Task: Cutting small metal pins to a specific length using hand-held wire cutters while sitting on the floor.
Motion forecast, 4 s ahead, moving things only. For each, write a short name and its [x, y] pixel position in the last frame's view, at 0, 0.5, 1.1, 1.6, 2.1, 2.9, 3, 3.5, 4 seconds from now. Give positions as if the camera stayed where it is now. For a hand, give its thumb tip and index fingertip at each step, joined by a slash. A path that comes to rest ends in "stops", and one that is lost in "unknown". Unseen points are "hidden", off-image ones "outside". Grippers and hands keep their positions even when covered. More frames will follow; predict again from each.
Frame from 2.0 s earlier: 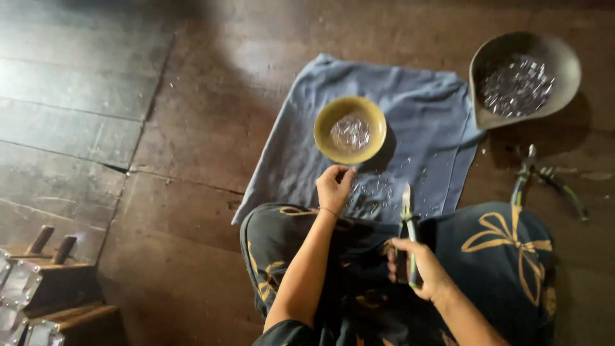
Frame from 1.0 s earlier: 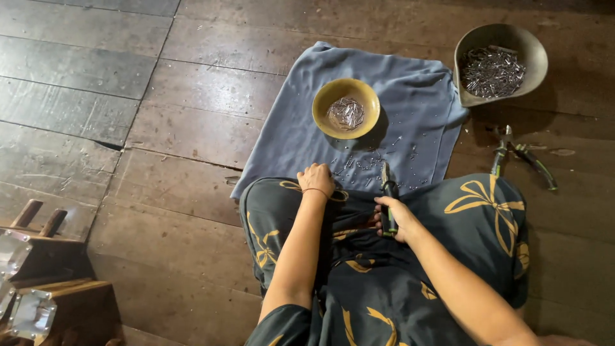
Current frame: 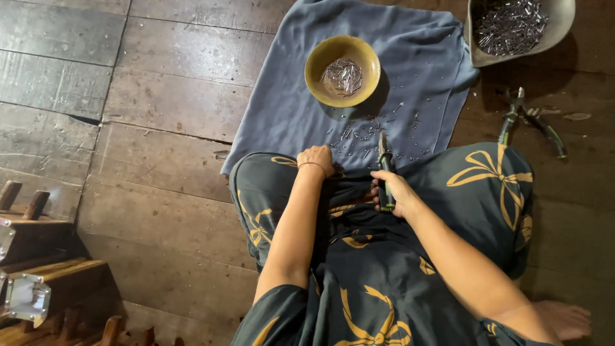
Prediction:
black and green wire cutters: [385, 169] [384, 169] [384, 168] [384, 167] [391, 160] [375, 160] [368, 161] stops
left hand: [332, 168]/[326, 161] [320, 153]/[321, 152] [322, 150]/[326, 143] [321, 144]/[320, 141] [328, 145]/[328, 144] [341, 132]/[338, 128] [339, 131]/[337, 128] [346, 135]/[345, 134] [350, 135]/[346, 131]
right hand: [369, 175]/[371, 183] [368, 175]/[370, 183] [369, 174]/[371, 182] [369, 174]/[371, 182] [373, 168]/[377, 174] [382, 167]/[372, 170] [375, 168]/[371, 168] [370, 165]/[360, 168] [375, 160]/[356, 173]

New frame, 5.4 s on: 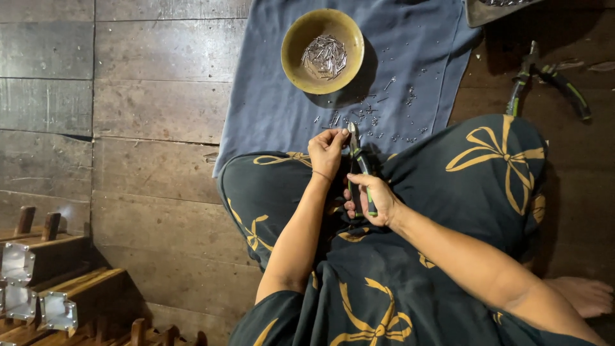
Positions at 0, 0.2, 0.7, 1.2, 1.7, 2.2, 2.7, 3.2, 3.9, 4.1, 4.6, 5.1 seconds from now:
black and green wire cutters: [359, 165] [357, 162] [357, 160] [360, 160] [359, 164] [361, 169] [415, 140] [402, 142] [390, 138] [372, 142] [355, 164] [358, 158]
left hand: [347, 130]/[347, 133] [342, 128]/[343, 129] [339, 126]/[339, 125] [341, 128]/[340, 127] [346, 129]/[344, 131] [346, 130]/[346, 135] [330, 95]/[328, 90] [352, 154]/[350, 149] [355, 141]/[352, 134] [327, 129]/[328, 124] [322, 133]/[324, 129] [317, 132]/[324, 127]
right hand: [346, 175]/[351, 186] [346, 173]/[349, 182] [361, 166]/[353, 178] [370, 140]/[367, 175] [351, 164]/[347, 181] [346, 177]/[345, 189] [397, 144]/[393, 150] [385, 146]/[380, 152] [394, 139]/[379, 151] [382, 151]/[376, 150] [354, 170]/[361, 158] [361, 151]/[355, 168]

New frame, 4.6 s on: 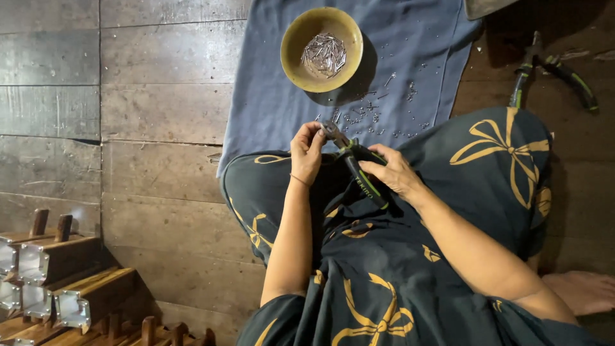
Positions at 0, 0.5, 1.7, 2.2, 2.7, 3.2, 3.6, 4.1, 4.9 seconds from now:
black and green wire cutters: [355, 161] [358, 155] [357, 159] [357, 160] [368, 166] [366, 165] [369, 153] [363, 155] [364, 161]
small metal pin: [322, 126] [321, 125] [340, 128] [342, 123] [354, 127] [354, 128] [347, 121] [344, 120] [349, 123]
left hand: [322, 130]/[324, 127] [317, 129]/[323, 124] [340, 132]/[338, 129] [345, 127]/[342, 126] [355, 127]/[355, 130] [356, 128]/[355, 133] [348, 122]/[348, 122] [344, 122]/[344, 121] [348, 125]/[348, 128]
right hand: [353, 167]/[362, 154] [361, 147]/[355, 165] [361, 151]/[342, 173] [354, 157]/[351, 173] [356, 170]/[354, 180] [357, 175]/[355, 180] [376, 160]/[364, 167] [373, 146]/[357, 166] [357, 161]/[355, 179]

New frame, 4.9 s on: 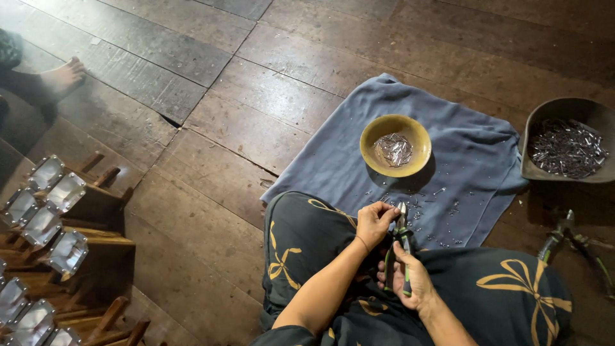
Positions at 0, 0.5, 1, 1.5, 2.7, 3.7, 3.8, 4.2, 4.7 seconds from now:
black and green wire cutters: [401, 245] [399, 250] [445, 242] [445, 244] [452, 244] [540, 230] [535, 224] [529, 233] [529, 233]
grey spouted scoop of pins: [571, 140] [571, 140] [571, 140] [571, 140] [571, 140] [571, 140] [571, 140] [571, 140] [583, 134]
small metal pin: [398, 209] [399, 214] [386, 171] hidden hidden hidden hidden hidden hidden
left hand: [397, 209]/[395, 212] [398, 213]/[397, 217] [383, 171]/[381, 177] [359, 211]/[357, 187] [422, 245]/[428, 218] [443, 282]/[451, 266] [443, 277]/[449, 263] [442, 266]/[443, 256] [449, 259]/[446, 249]
right hand: [395, 242]/[386, 257] [385, 257]/[385, 261] [429, 242]/[423, 249] [434, 243]/[425, 243] [438, 240]/[432, 243] [523, 234]/[567, 236] [517, 222]/[554, 221] [501, 167]/[505, 169] [490, 162]/[505, 160]

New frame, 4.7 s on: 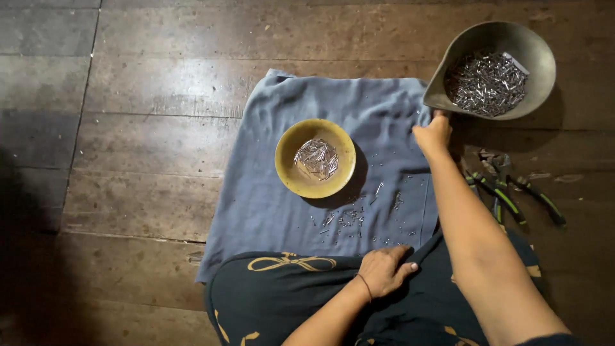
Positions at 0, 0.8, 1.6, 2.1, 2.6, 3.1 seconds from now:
grey spouted scoop of pins: [494, 71] [483, 93] stops
left hand: [415, 266]/[408, 248] [419, 271]/[413, 254] [395, 279]/[392, 273] [392, 296]/[384, 292] [393, 312]/[378, 308] [381, 303]/[370, 300]
right hand: [417, 128]/[430, 120] [425, 136]/[434, 132] [408, 205]/[433, 215] [407, 271]/[420, 249] [402, 269]/[413, 254] [390, 226]/[397, 212]

